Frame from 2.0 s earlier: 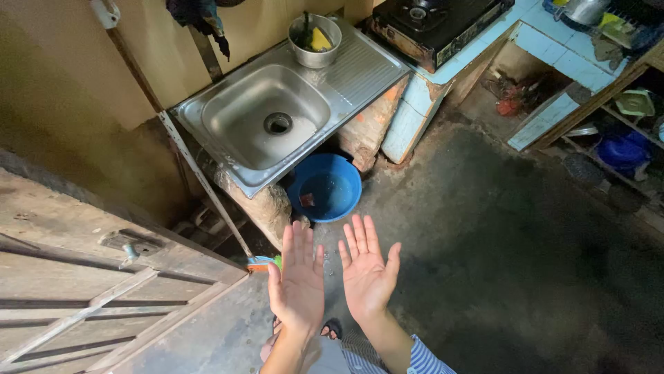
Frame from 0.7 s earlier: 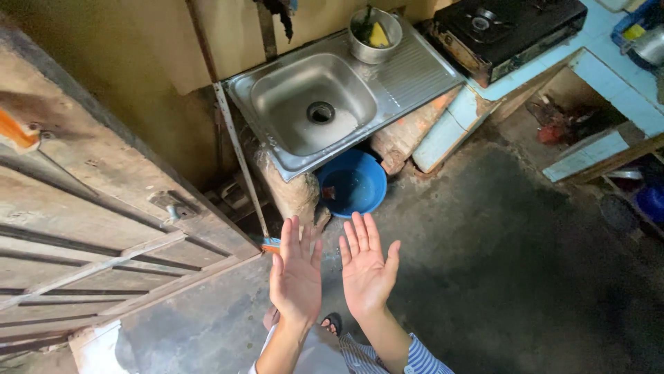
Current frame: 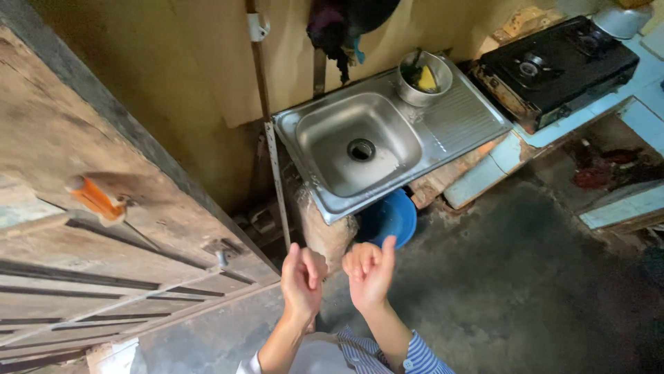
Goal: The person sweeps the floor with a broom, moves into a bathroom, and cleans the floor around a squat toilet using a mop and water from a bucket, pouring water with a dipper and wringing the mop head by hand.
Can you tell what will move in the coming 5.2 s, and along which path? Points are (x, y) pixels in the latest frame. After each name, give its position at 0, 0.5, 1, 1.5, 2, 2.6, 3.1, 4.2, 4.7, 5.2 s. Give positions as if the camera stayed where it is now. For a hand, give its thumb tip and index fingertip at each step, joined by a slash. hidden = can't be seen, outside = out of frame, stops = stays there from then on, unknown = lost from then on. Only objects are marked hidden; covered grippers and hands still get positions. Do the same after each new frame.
broom with wooden and white handle and green bristles: (270, 131) (270, 131) (270, 131) (298, 160) (358, 212) (561, 325) (610, 270) (645, 164) outside outside
left hand: (288, 246)/(308, 279) (275, 170)/(281, 191) (302, 161)/(301, 153) (329, 247)/(328, 266) (402, 367)/(406, 364) outside outside outside outside outside
right hand: (395, 234)/(372, 267) (296, 163)/(294, 187) (257, 106)/(272, 96) (283, 141)/(288, 147) (352, 208)/(350, 214) (599, 297)/(579, 296) (569, 260)/(568, 260) (618, 170)/(622, 166) (647, 156)/(653, 161) (649, 169)/(656, 169)

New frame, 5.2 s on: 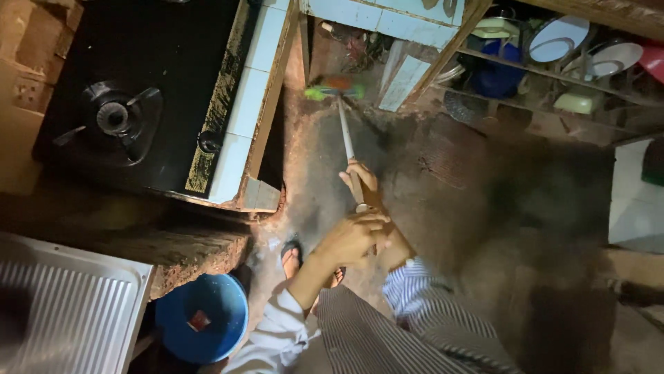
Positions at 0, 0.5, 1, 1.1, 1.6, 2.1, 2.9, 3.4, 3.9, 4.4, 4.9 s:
broom with wooden and white handle and green bristles: (353, 168) (327, 183) (340, 144) (342, 169) (362, 181) (422, 91) (493, 135) (579, 11) (528, 114) outside (623, 166)
left hand: (378, 249)/(388, 241) (277, 310)/(265, 295) (349, 185)/(338, 184) (347, 92)/(327, 125) (365, 56)/(349, 95) outside outside/(549, 32) outside (615, 34)/(610, 36) outside outside
right hand: (345, 175)/(350, 171) (315, 180)/(317, 196) (339, 149)/(339, 157) (338, 166)/(340, 177) (352, 180)/(350, 187) (389, 109)/(391, 118) (449, 156)/(444, 163) (509, 40)/(519, 45) (481, 131)/(485, 140) (628, 65)/(642, 64) (564, 169)/(565, 171)

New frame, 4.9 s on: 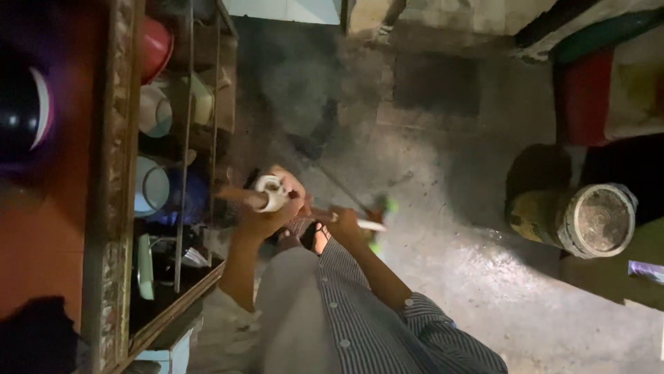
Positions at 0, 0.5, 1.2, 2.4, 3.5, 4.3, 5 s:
broom with wooden and white handle and green bristles: (333, 217) (261, 105) (317, 89) outside outside outside (483, 67)
left hand: (300, 205)/(291, 192) (145, 93)/(168, 71) (278, 15)/(272, 5) outside outside outside outside
right hand: (322, 215)/(322, 210) (249, 128)/(254, 111) (306, 115)/(306, 115) outside outside outside (446, 85)/(447, 86)

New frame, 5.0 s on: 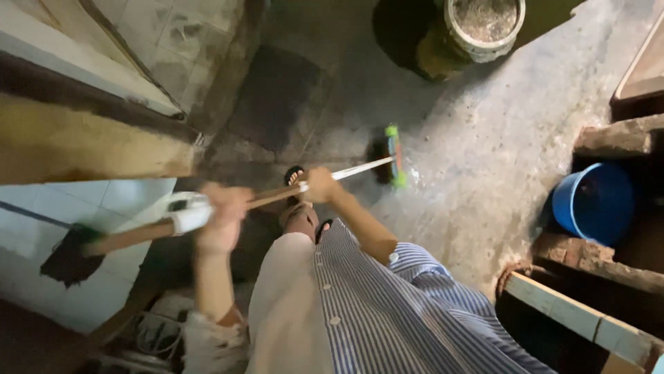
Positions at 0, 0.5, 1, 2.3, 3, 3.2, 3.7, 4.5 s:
broom with wooden and white handle and green bristles: (302, 187) (213, 81) (288, 52) outside outside outside outside outside
left hand: (229, 211)/(219, 206) (169, 110)/(167, 89) (202, 6)/(183, 7) outside outside outside outside outside
right hand: (298, 194)/(298, 187) (202, 102)/(211, 106) (283, 79)/(288, 80) outside outside outside outside (403, 10)/(404, 25)

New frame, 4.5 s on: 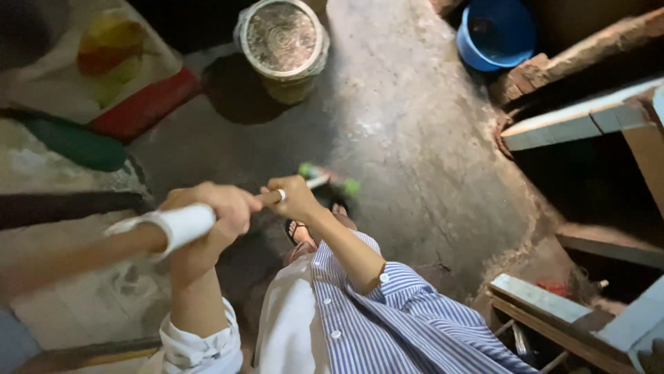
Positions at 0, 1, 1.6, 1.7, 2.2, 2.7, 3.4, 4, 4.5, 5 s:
broom with wooden and white handle and green bristles: (280, 195) (495, 210) (542, 148) (558, 140) (552, 149) (602, 49) (658, 99) (641, 53) (652, 5) (589, 15)
left hand: (242, 205)/(238, 211) (528, 182)/(512, 164) (620, 174)/(620, 173) (657, 154)/(646, 149) (601, 102)/(595, 91) outside outside outside outside outside
right hand: (263, 195)/(275, 198) (451, 212)/(454, 207) (475, 139)/(482, 146) (486, 129)/(492, 137) (491, 168)/(497, 165) (541, 60)/(544, 64) (570, 124)/(572, 113) (582, 78)/(579, 69) (564, 42)/(566, 29) (527, 42)/(526, 33)

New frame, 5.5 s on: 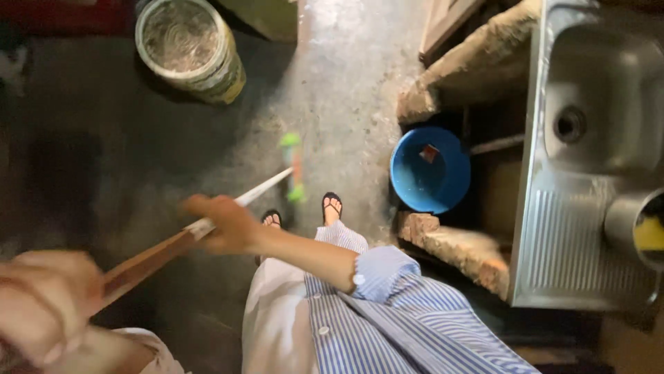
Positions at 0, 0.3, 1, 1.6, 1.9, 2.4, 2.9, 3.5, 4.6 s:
broom with wooden and white handle and green bristles: (199, 229) (217, 219) (180, 188) (215, 98) outside outside outside outside outside
left hand: (161, 302)/(162, 279) (236, 266)/(233, 249) (126, 240)/(105, 244) (170, 125)/(153, 132) outside outside outside outside outside
right hand: (195, 237)/(189, 215) (206, 252)/(191, 243) (185, 204)/(173, 187) (224, 117)/(224, 110) (173, 0)/outside outside (280, 37)/(283, 29) outside outside

